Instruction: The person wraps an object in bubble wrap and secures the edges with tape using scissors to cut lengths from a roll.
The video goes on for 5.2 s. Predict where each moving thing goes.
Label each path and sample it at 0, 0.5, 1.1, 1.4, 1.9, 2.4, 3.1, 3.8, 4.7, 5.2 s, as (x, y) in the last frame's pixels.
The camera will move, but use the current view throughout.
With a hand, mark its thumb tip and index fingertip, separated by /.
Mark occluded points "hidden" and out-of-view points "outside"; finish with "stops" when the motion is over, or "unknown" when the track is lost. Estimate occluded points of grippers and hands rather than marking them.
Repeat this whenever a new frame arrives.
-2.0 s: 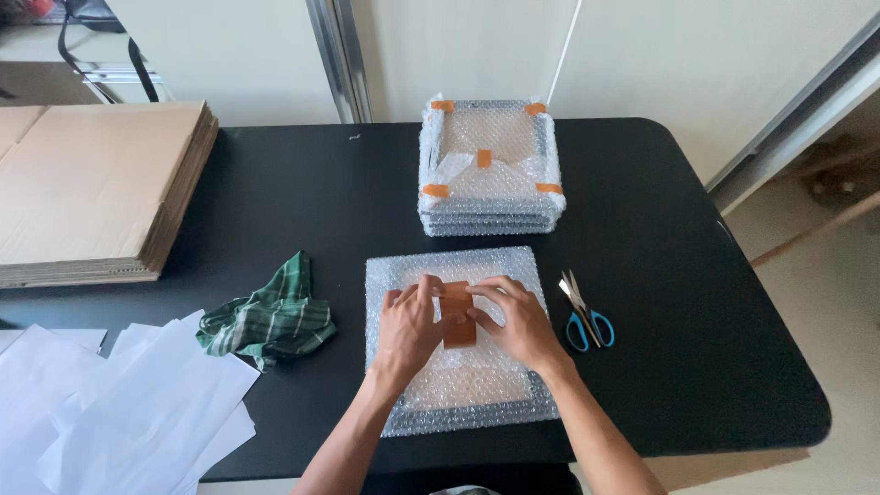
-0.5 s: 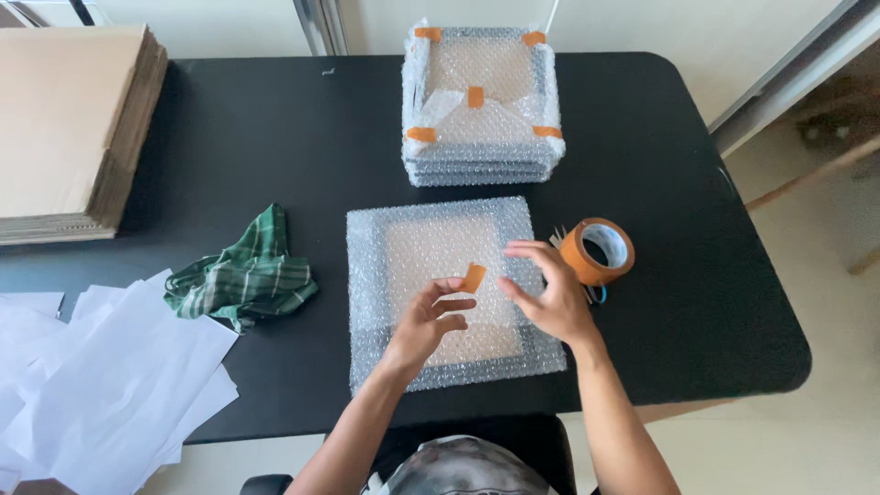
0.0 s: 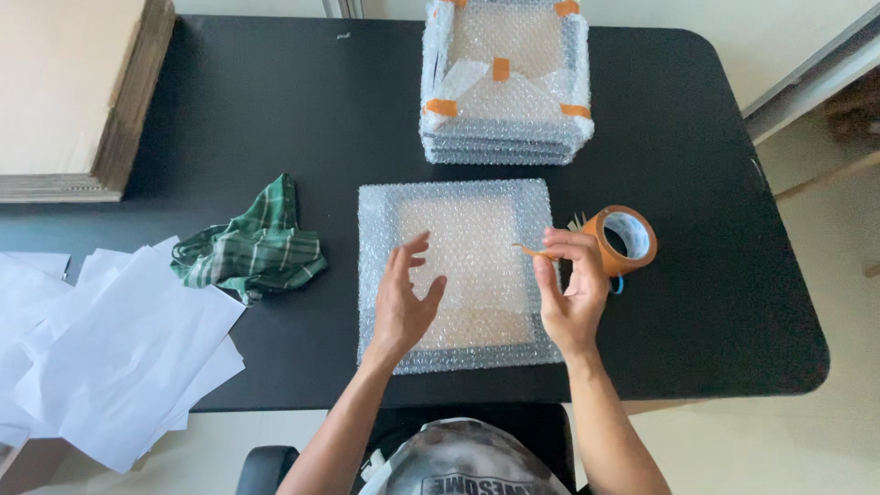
orange packing tape roll: (619, 241) (619, 241) (619, 241) (619, 241) (619, 241) (619, 241) (619, 241) (619, 241) (619, 241) (595, 237)
short piece of orange tape: (529, 250) (465, 260) (466, 265) (462, 275) (461, 305) stops
left hand: (441, 284)/(428, 236) (455, 310)/(452, 305) (453, 310)/(447, 309) (454, 321)/(450, 310) (450, 321)/(449, 318) (449, 320)/(449, 318) (453, 326)/(449, 319) (454, 324)/(448, 317) (454, 323)/(450, 308) (490, 307)/(487, 283)
right hand: (537, 254)/(540, 250) (476, 319)/(468, 269) (473, 311)/(467, 277) (467, 316)/(463, 283) (463, 314)/(470, 312) (461, 319)/(467, 306) (457, 319)/(456, 294) (461, 302)/(461, 279) (502, 289)/(502, 269) (582, 268)/(600, 263)

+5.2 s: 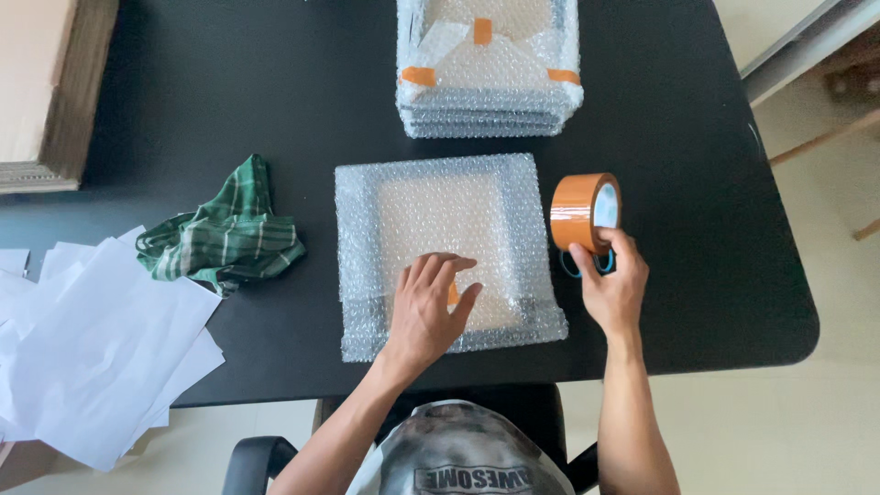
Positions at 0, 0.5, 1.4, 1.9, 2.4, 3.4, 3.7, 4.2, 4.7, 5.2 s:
orange packing tape roll: (586, 212) (488, 259) (467, 271) (467, 279) (470, 281) (465, 280) (466, 286) (471, 298) (462, 297) (461, 298)
left hand: (476, 290)/(472, 265) (498, 301)/(489, 286) (477, 319)/(457, 315) (478, 323)/(459, 321) (482, 325)/(459, 323) (484, 317)/(462, 318) (478, 316)/(455, 318) (481, 327)/(460, 320) (466, 324)/(455, 323) (465, 328)/(456, 320)
right hand: (572, 245)/(591, 240) (507, 300)/(526, 268) (491, 309)/(494, 279) (491, 313)/(496, 282) (501, 309)/(503, 294) (513, 292)/(519, 301) (513, 296)/(513, 292) (563, 235)/(570, 237) (579, 296)/(580, 295) (591, 293)/(608, 282)

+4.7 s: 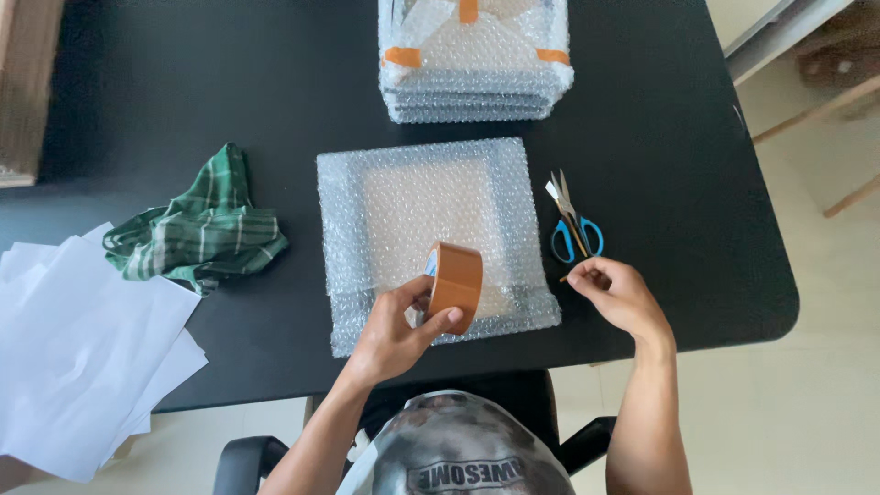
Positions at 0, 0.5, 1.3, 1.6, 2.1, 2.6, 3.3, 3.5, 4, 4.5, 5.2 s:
orange packing tape roll: (454, 286) (453, 287) (449, 282) (449, 283) (447, 278) (446, 278) (448, 276) (443, 272) (441, 274) (434, 275) (433, 264)
left hand: (459, 314)/(447, 313) (458, 317)/(448, 309) (469, 322)/(455, 307) (477, 324)/(454, 317) (473, 314)/(454, 312) (475, 316)/(450, 313) (472, 315)/(443, 248) (468, 312)/(462, 274) (441, 292)/(434, 273) (411, 279)/(415, 270) (432, 272)/(422, 260)
right hand: (570, 280)/(571, 279) (581, 277)/(598, 265) (458, 306)/(451, 285) (464, 301)/(465, 295) (460, 293)/(452, 281) (457, 280)/(455, 282) (467, 279)/(469, 284) (463, 276)/(466, 281) (472, 287)/(499, 235) (425, 324)/(471, 255) (424, 309)/(474, 239)

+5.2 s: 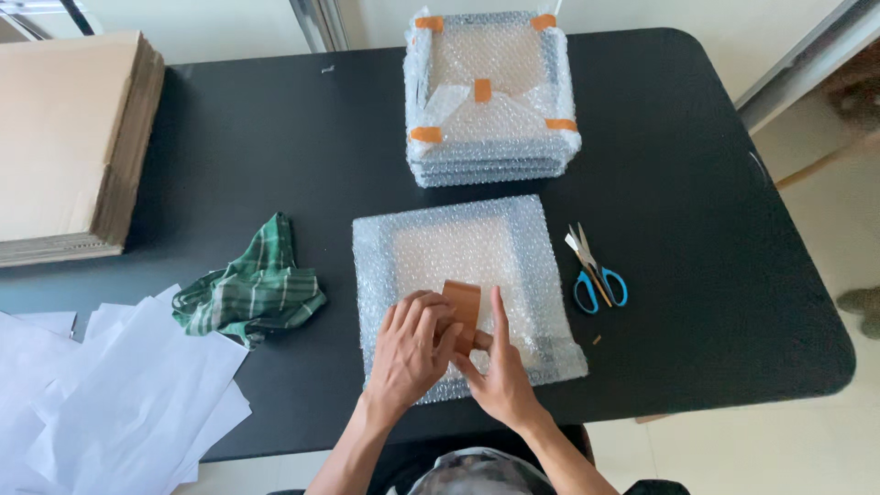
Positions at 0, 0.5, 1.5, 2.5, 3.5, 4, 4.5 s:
left hand: (457, 325)/(447, 313) (449, 331)/(450, 319) (451, 325)/(459, 321) (455, 342)/(453, 344) (437, 304)/(434, 310) (453, 312)/(428, 284) (445, 310)/(446, 299)
right hand: (451, 360)/(496, 291) (445, 364)/(491, 293) (452, 359)/(495, 288) (451, 361)/(489, 288) (447, 345)/(484, 277) stops

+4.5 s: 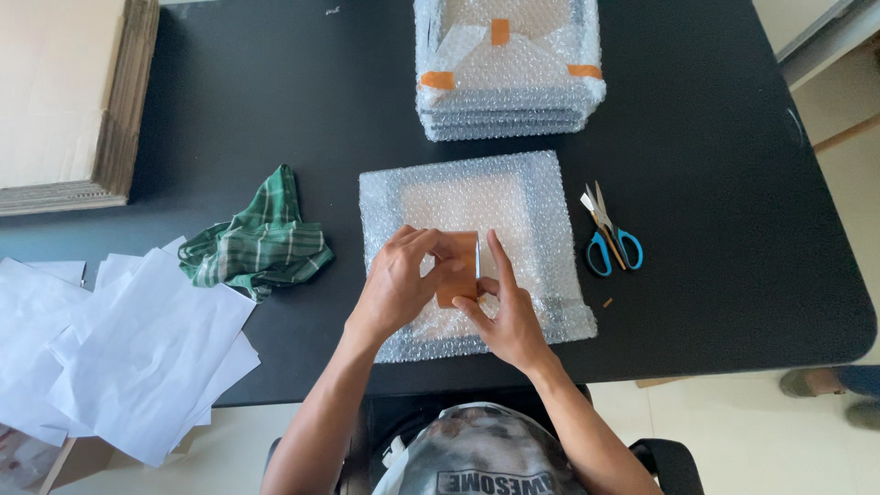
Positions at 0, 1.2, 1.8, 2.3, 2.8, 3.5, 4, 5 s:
orange packing tape roll: (457, 269) (471, 272) (471, 272) (473, 269) (477, 276) stops
blue-handled scissors: (608, 232) (608, 232) (608, 232) (608, 232) (606, 232) (593, 251) (549, 256) (538, 246)
left hand: (452, 266)/(454, 255) (466, 249)/(474, 248) (468, 245)/(477, 243) (474, 234)/(480, 232) (482, 241)/(484, 236) (478, 240)/(480, 232) (482, 235)/(484, 228) (480, 232)/(482, 226)
right hand: (457, 302)/(494, 233) (472, 286)/(509, 222) (472, 276)/(506, 217) (473, 267)/(507, 213) (609, 254)/(628, 236) (591, 282)/(608, 218) (549, 294)/(542, 236) (540, 263)/(533, 232)

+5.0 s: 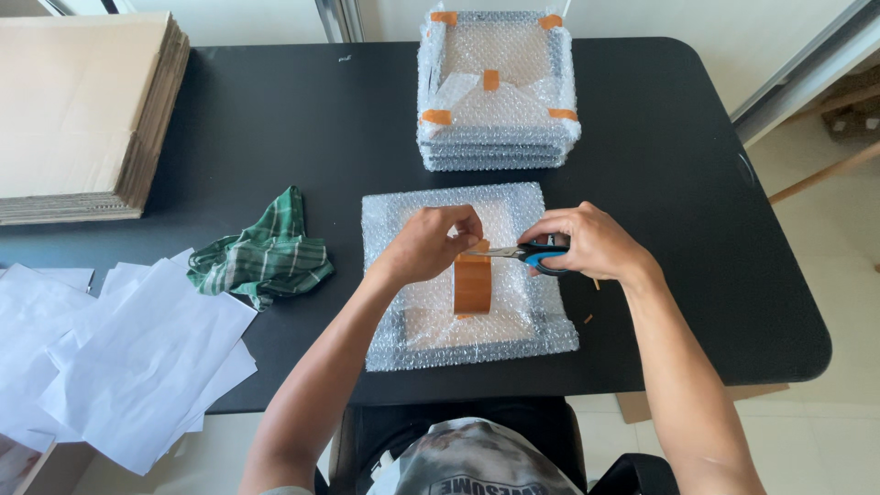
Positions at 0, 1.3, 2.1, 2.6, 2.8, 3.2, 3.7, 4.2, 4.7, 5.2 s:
orange packing tape roll: (472, 283) (473, 278) (471, 277) (472, 277) (472, 276) (537, 253) (620, 246) stops
blue-handled scissors: (527, 253) (584, 256) stops
short piece of orange tape: (476, 247) (464, 232) (463, 231) (463, 231) (465, 231) (458, 232) (464, 255) (479, 274) (539, 268) (531, 300)
left hand: (475, 242)/(477, 237) (463, 266)/(467, 226) (462, 264)/(467, 225) (464, 265)/(467, 225) (464, 265)/(467, 225) (463, 241)/(461, 222) (465, 262)/(454, 221) (482, 282)/(468, 228) (384, 222)/(383, 201) (397, 207)/(390, 198)
right hand: (529, 271)/(522, 244) (493, 269)/(491, 259) (485, 258)/(489, 247) (483, 258)/(490, 234) (473, 283)/(508, 232) (534, 277)/(567, 224) (600, 267)/(606, 231) (481, 277)/(485, 270) (522, 315)/(554, 282) (494, 359)/(540, 318)

